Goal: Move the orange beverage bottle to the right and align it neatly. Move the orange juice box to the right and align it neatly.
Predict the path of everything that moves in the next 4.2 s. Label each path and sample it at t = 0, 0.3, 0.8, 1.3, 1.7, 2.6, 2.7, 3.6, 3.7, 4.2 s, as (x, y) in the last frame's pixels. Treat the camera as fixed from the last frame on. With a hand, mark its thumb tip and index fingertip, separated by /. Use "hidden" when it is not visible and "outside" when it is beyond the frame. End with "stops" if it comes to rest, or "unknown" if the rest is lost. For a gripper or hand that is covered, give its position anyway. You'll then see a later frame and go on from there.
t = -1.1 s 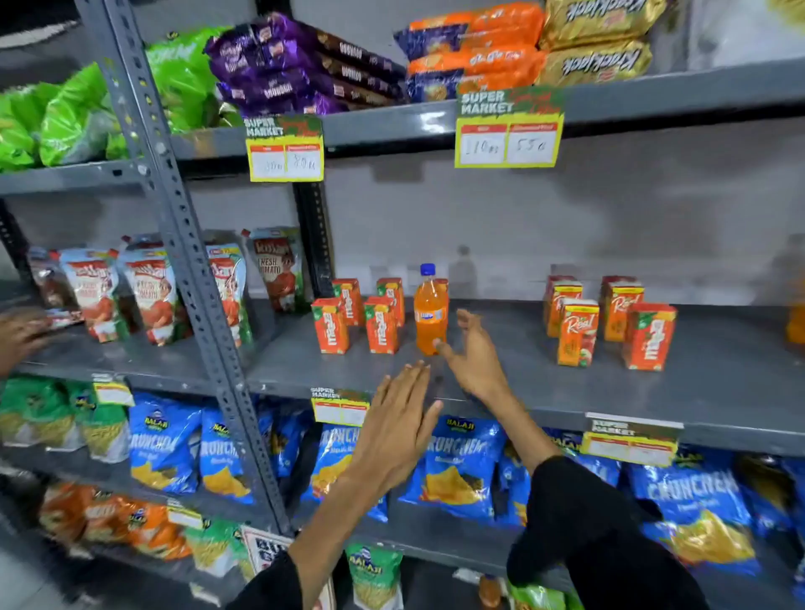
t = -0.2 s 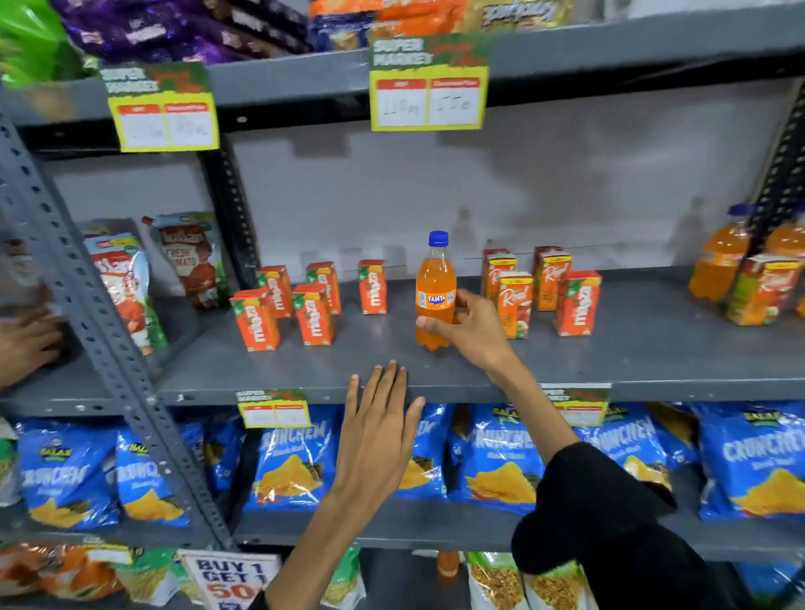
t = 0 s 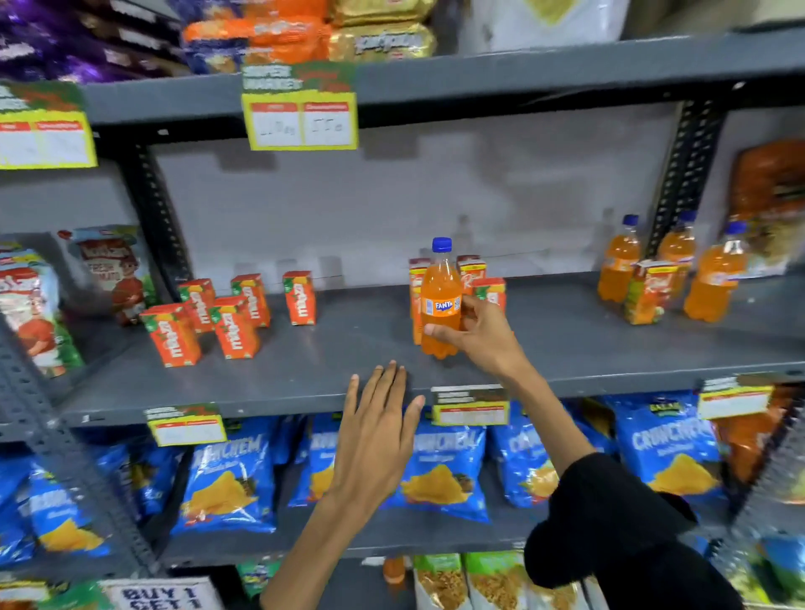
orange Fanta bottle: (440, 301) (577, 287) (603, 284) stops
Maaza juice box: (491, 294) (491, 294) (491, 294) (491, 294) (488, 303) (325, 320) (301, 317) (291, 323) stops
left hand: (423, 399)/(406, 371) (543, 385)/(512, 357) (563, 379)/(524, 357) (532, 384)/(500, 363) (472, 393)/(437, 364) (298, 415)/(283, 381) (282, 416)/(269, 381) (366, 407)/(344, 374) (427, 406)/(399, 370) (569, 391)/(516, 360)
right hand: (431, 330)/(440, 309) (564, 315)/(577, 297) (597, 308)/(610, 289) (580, 334)/(598, 309) (467, 323)/(489, 308) (300, 336)/(325, 322) (278, 334)/(305, 321) (391, 318)/(406, 311) (474, 312)/(482, 311) (638, 310)/(658, 301)

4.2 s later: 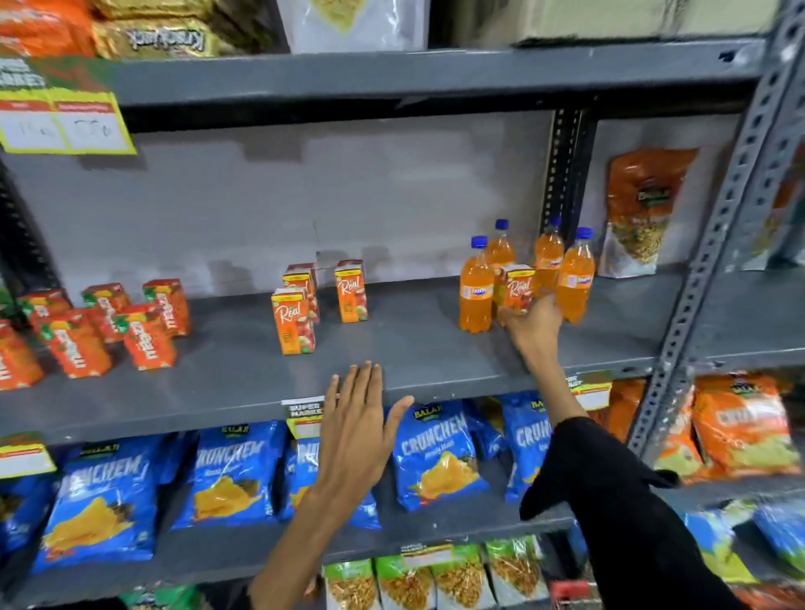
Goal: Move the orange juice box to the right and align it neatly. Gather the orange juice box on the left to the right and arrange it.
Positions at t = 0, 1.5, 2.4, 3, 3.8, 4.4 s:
Real juice box: (516, 291) (352, 313) stops
left hand: (409, 399)/(375, 368) (346, 406)/(322, 371) (81, 361)/(32, 350) (84, 357)/(47, 350) (226, 357)/(202, 353) (309, 340)/(276, 332)
right hand: (503, 313)/(524, 303) (328, 339)/(375, 312) (118, 363)/(173, 335) (118, 360)/(161, 333) (278, 336)/(306, 322) (332, 343)/(373, 321)

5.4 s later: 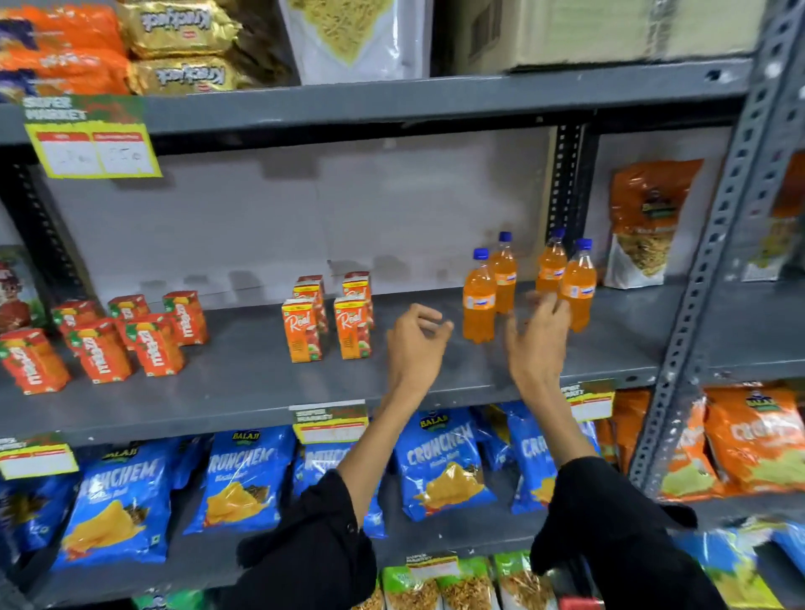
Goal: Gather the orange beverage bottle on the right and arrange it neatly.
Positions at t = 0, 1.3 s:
orange Fanta bottle: (479, 298) (520, 291)
left hand: (454, 329)/(441, 322) (555, 323)/(517, 308)
right hand: (519, 316)/(545, 298) (565, 318)/(580, 301)

